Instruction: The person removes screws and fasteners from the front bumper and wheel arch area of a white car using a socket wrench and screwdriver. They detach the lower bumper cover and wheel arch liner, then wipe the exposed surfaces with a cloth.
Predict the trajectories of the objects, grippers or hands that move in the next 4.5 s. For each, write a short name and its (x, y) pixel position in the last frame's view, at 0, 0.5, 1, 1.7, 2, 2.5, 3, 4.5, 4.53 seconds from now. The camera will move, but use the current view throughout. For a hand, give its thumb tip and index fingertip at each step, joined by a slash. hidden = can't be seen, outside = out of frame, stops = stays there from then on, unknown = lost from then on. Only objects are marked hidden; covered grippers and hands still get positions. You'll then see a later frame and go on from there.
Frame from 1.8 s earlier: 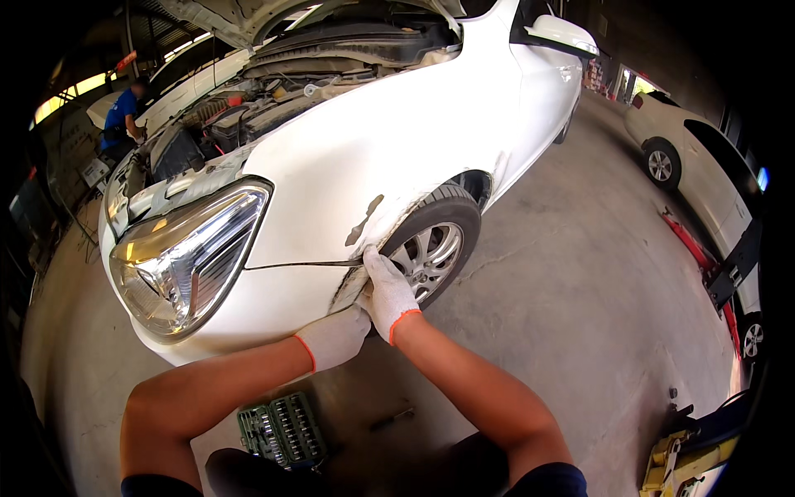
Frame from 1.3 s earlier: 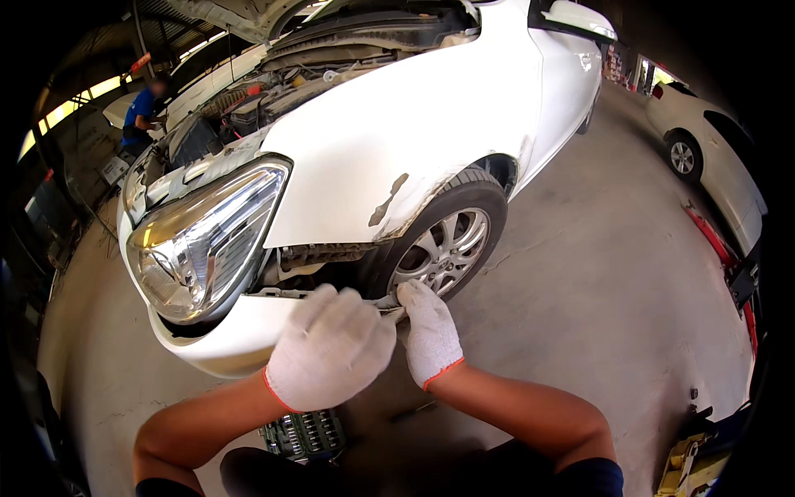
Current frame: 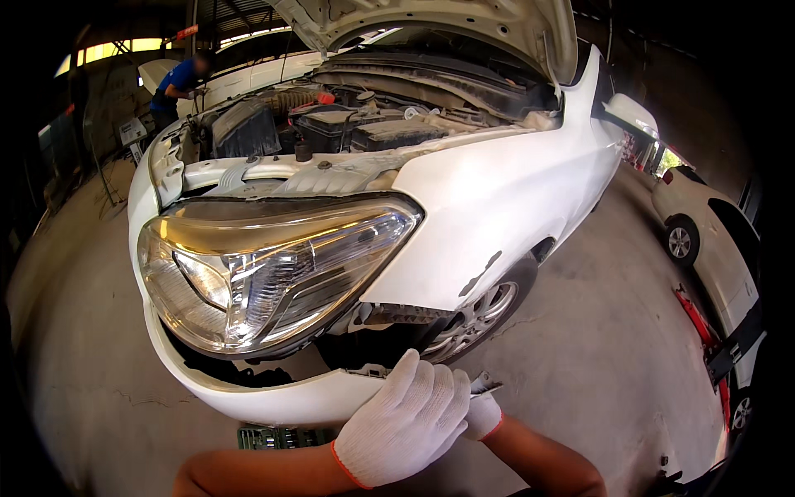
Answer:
white front bumper cover: (298, 398) (291, 399) (297, 386) (292, 398) (290, 398) (350, 402) (378, 405) (364, 411) (365, 411)
black-handled socket screwdriver: (422, 462) (422, 462) (422, 462) (422, 462) (422, 462) (422, 462) (409, 459) (501, 374) (501, 372)
left hand: (453, 426)/(458, 377) (445, 432)/(451, 386) (428, 412)/(443, 365) (435, 429)/(448, 389) (437, 426)/(447, 390) (352, 388)/(360, 375) (343, 375)/(324, 359) (328, 387)/(305, 366) (329, 387)/(307, 367)
right hand: (437, 404)/(426, 394) (420, 416)/(407, 406) (409, 400)/(392, 387) (412, 404)/(396, 398) (416, 402)/(399, 400) (397, 411)/(388, 398) (407, 460)/(403, 457) (482, 392)/(506, 379) (479, 390)/(503, 378)

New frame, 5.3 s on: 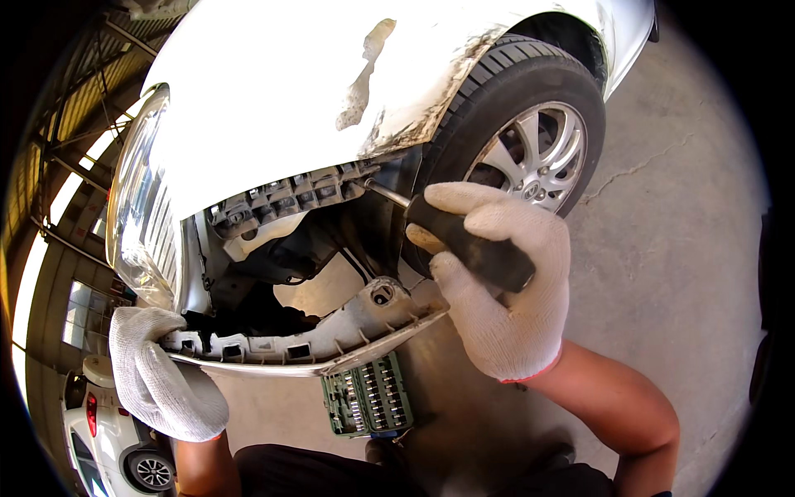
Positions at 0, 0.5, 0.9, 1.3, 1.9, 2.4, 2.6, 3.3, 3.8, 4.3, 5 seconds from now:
white front bumper cover: (286, 358) (274, 362) (200, 366) (215, 359) (261, 367) (254, 367) (257, 371) (255, 372) (276, 392) (286, 390) (272, 376)
black-handled socket screwdriver: (450, 231) (424, 245) (432, 226) (424, 223) (390, 246) (390, 232) (401, 249) (392, 227) (395, 258) (407, 225) (379, 230)
small metal socket: (371, 185) (354, 186) (349, 189) (337, 187) (313, 189) (324, 190) (337, 195) (332, 189) (334, 194) (342, 191) (334, 186)
left hand: (146, 344)/(168, 319) (147, 353)/(172, 330) (182, 375)/(185, 345) (190, 369)/(190, 343) (159, 366)/(181, 342) (162, 365)/(181, 336) (169, 364)/(181, 337) (170, 366)/(182, 341) (164, 365)/(159, 343) (153, 374)/(161, 343) (151, 371)/(161, 334)
right hand: (437, 261)/(468, 220) (434, 277)/(436, 243) (452, 297)/(439, 231) (504, 285)/(474, 233) (517, 307)/(413, 244) (480, 259)/(439, 287) (529, 258)/(491, 209) (567, 275)/(487, 213) (508, 290)/(451, 199) (464, 285)/(411, 261) (476, 254)/(445, 209)

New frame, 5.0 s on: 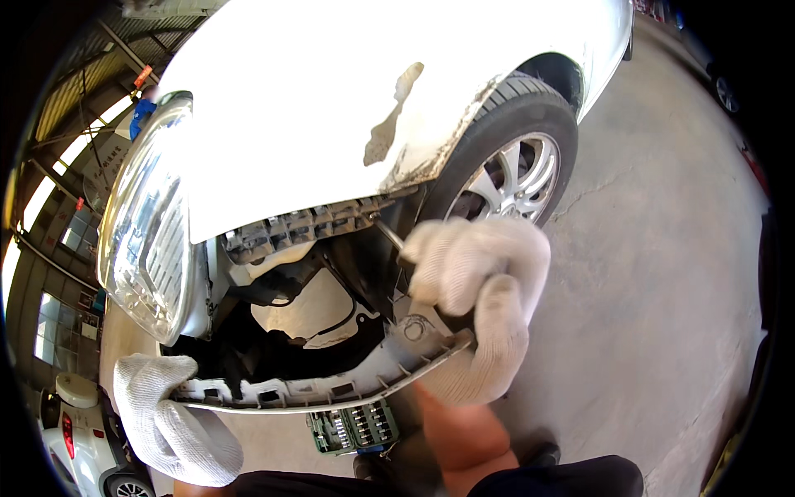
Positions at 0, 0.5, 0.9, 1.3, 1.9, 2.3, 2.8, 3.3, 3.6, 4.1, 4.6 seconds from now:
white front bumper cover: (292, 398) (276, 402) (247, 407) (159, 412) (167, 416) (157, 397) (160, 391) (144, 387) (147, 389) (158, 394) (181, 397)
black-handled socket screwdriver: (412, 261) (397, 252) (401, 254) (445, 253) (437, 262) (450, 259) (451, 273) (446, 266) (465, 268) (473, 260) (479, 269)
small metal socket: (378, 221) (361, 225) (361, 229) (377, 226) (397, 223) (408, 221) (410, 224) (401, 222) (419, 222) (426, 217) (434, 222)
left hand: (167, 402)/(169, 361) (190, 411)/(203, 374) (217, 403)/(213, 384) (244, 392)/(215, 366) (241, 393)/(217, 363) (231, 396)/(215, 363) (235, 421)/(214, 396) (231, 412)/(210, 385) (232, 423)/(214, 390) (236, 414)/(209, 382) (250, 410)/(218, 393)
right hand: (500, 282)/(477, 247) (502, 295)/(463, 296) (492, 295)/(455, 306) (562, 257)/(522, 231) (564, 265)/(513, 246) (557, 261)/(493, 204) (480, 262)/(443, 306) (435, 292)/(456, 278) (451, 302)/(464, 270) (469, 302)/(480, 267) (473, 299)/(489, 274)

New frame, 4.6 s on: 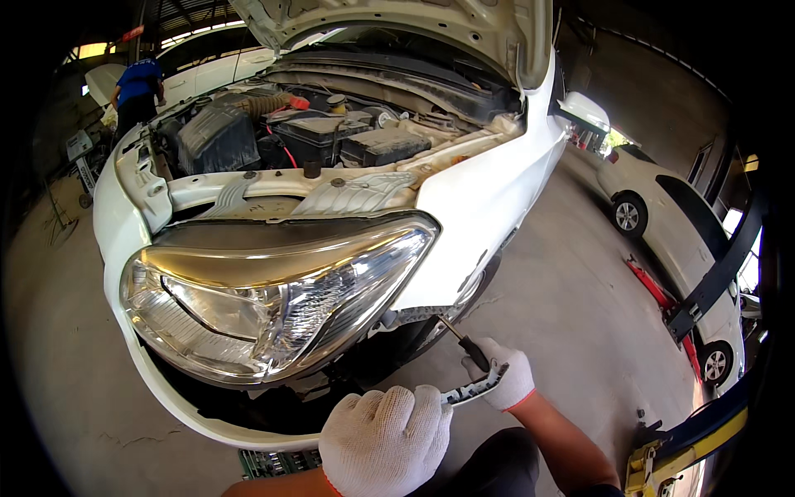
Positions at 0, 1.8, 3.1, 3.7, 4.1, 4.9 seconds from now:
white front bumper cover: (298, 440) (303, 439) (298, 440) (442, 395) (429, 396) (425, 395)
black-handled socket screwdriver: (467, 344) (469, 345) (451, 353) (438, 363) (437, 354) (450, 364)
small metal socket: (442, 318) (443, 318) (432, 319) (424, 323) (418, 316) hidden
left hand: (435, 408)/(427, 399) (438, 400)/(433, 390) (427, 397)/(422, 391) (412, 393)/(416, 377) (395, 385)/(394, 373) (388, 387)/(392, 373)
right hand: (466, 359)/(469, 347) (476, 364)/(468, 359) (485, 347)/(476, 336) (431, 329)/(416, 349) (411, 328)/(421, 340) (424, 314)/(413, 329)

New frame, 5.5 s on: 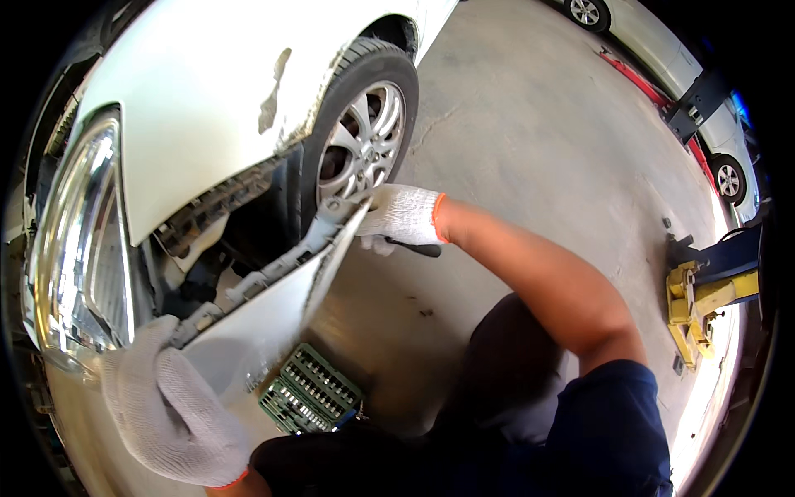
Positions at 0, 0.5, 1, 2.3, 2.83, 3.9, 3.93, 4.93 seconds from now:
white front bumper cover: (248, 329) (230, 329) (240, 323) (224, 410) (229, 356) (267, 276) stops
black-handled socket screwdriver: (400, 242) (449, 305) (465, 308) hidden (117, 393) (378, 386) (383, 385) (411, 354)
small metal socket: hidden hidden hidden (197, 233) (305, 193) (388, 393) (394, 390) hidden
small dark screw: (396, 278) (437, 306) stops
left hand: (154, 353)/(162, 321) (132, 361)/(135, 319) (142, 343)/(150, 306) (228, 374)/(204, 375) (205, 282)/(135, 229) (378, 406)/(375, 406) (378, 405)/(376, 404) (374, 388)/(370, 387)
right hand: (350, 230)/(343, 235) (442, 308)/(447, 311) (459, 313)/(456, 313) (269, 259)/(296, 234) (417, 247)/(360, 240) (409, 381)/(432, 376) (410, 381)/(432, 375) (446, 348)/(442, 341)

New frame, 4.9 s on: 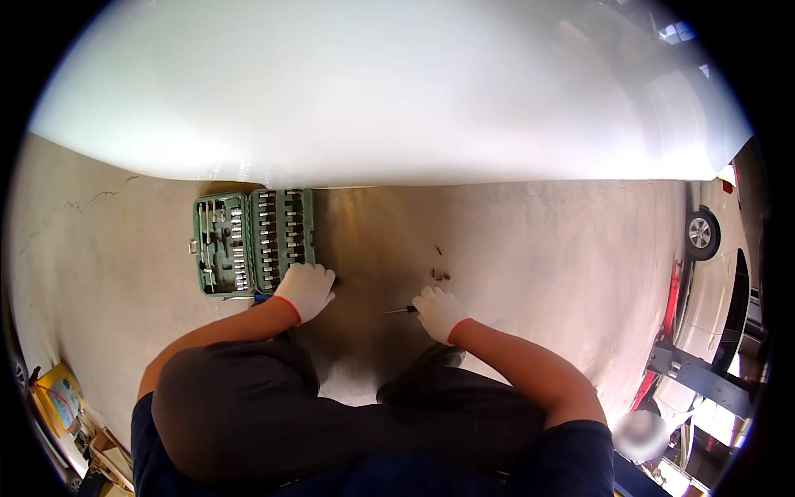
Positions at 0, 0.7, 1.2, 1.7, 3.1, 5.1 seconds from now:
white front bumper cover: (379, 99) (379, 99) (379, 99) (379, 99) (379, 99) (309, 207)
black-handled socket screwdriver: (412, 309) hidden hidden hidden (478, 352) (478, 352)
ratchet wrench: (329, 286) (349, 310) (375, 323) (384, 298) (477, 290) (745, 174)
small metal socket: hidden (355, 311) (357, 298) (372, 286) (448, 265) (690, 94)
left hand: (326, 295)/(322, 289) (345, 306)/(341, 300) (354, 306)/(351, 305) (344, 297)/(337, 285) (433, 309)/(455, 285) (618, 159)/(536, 158)
right hand: (418, 320)/(419, 311) (395, 323)/(370, 296) (374, 307)/(357, 317) (379, 282)/(373, 304) (475, 299)/(473, 292) (721, 170)/(716, 160)

